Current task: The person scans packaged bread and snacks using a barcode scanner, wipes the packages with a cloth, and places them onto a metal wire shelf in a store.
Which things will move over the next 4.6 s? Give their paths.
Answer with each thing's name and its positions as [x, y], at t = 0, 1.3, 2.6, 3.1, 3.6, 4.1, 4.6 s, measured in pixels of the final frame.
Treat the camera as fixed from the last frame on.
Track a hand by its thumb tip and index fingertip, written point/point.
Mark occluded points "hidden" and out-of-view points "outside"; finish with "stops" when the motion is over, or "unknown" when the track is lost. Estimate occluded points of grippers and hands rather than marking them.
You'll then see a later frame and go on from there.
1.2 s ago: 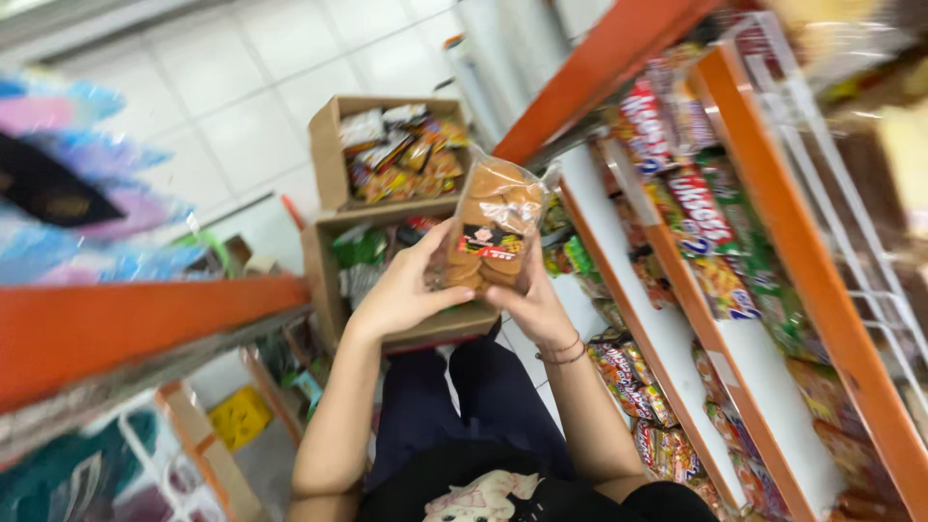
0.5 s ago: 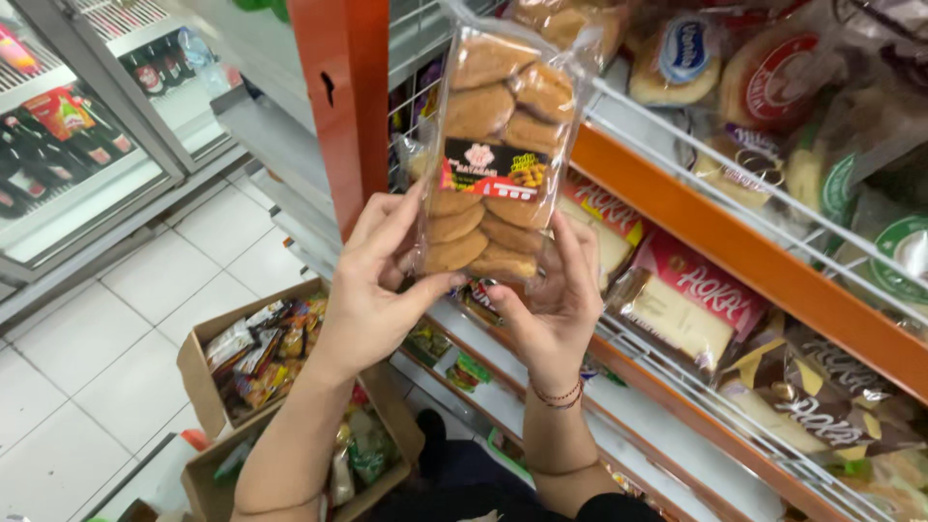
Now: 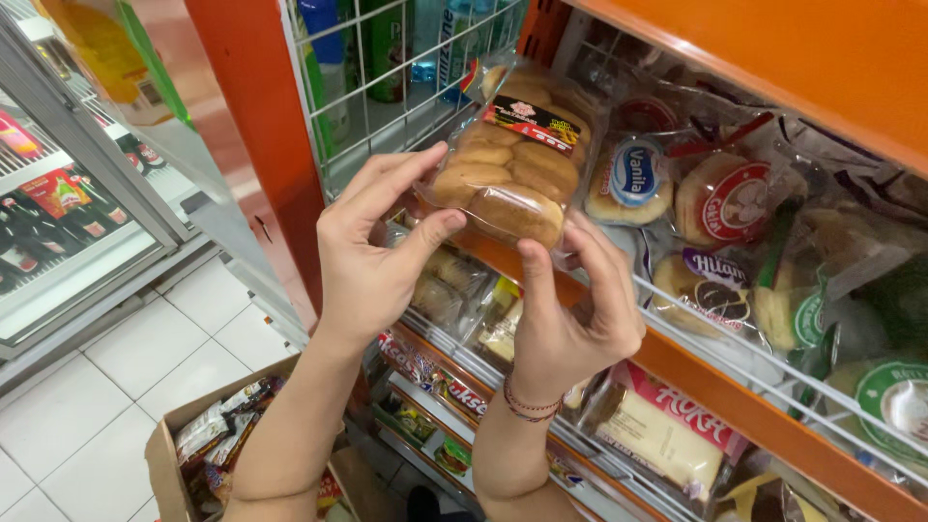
clear pack of brown buns: [519, 152] [529, 107] hidden hidden hidden hidden hidden
red and yellow Ramayana Bakery bread pack: [289, 470] [289, 470] [289, 470] [289, 470] [292, 459] [247, 503] [254, 472]
black barcode scanner: hidden hidden [259, 496] [278, 475] hidden hidden hidden
left hand: [463, 216]/[441, 145] [469, 154]/[432, 91] outside [292, 465]/[274, 468] [284, 475]/[279, 478] outside outside
right hand: [529, 236]/[570, 226] [507, 222]/[573, 167] [303, 449]/[298, 446] [320, 476]/[316, 473] [321, 477]/[317, 474] [290, 466]/[276, 488] [290, 459]/[294, 430]

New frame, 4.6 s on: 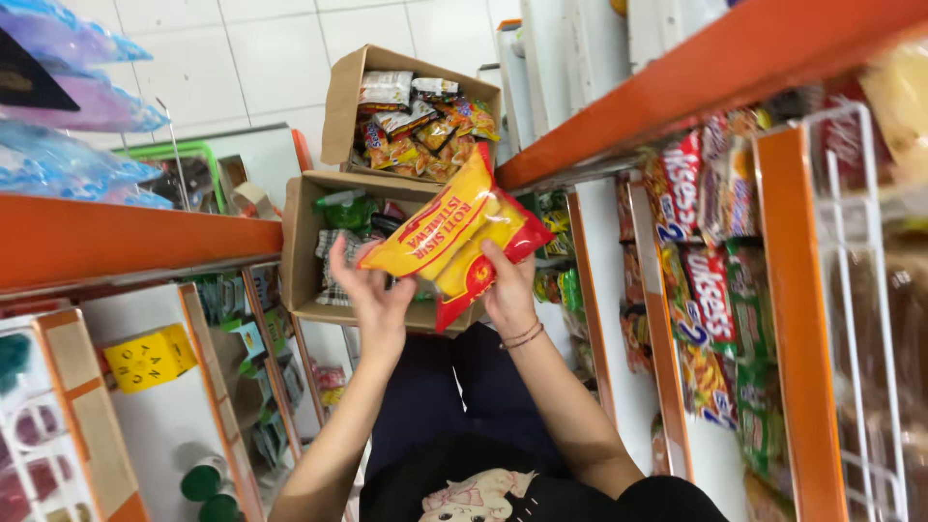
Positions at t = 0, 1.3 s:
red and yellow Ramayana Bakery bread pack: [455, 236] outside
left hand: [412, 281]/[343, 240] outside
right hand: [485, 243]/[495, 213] outside

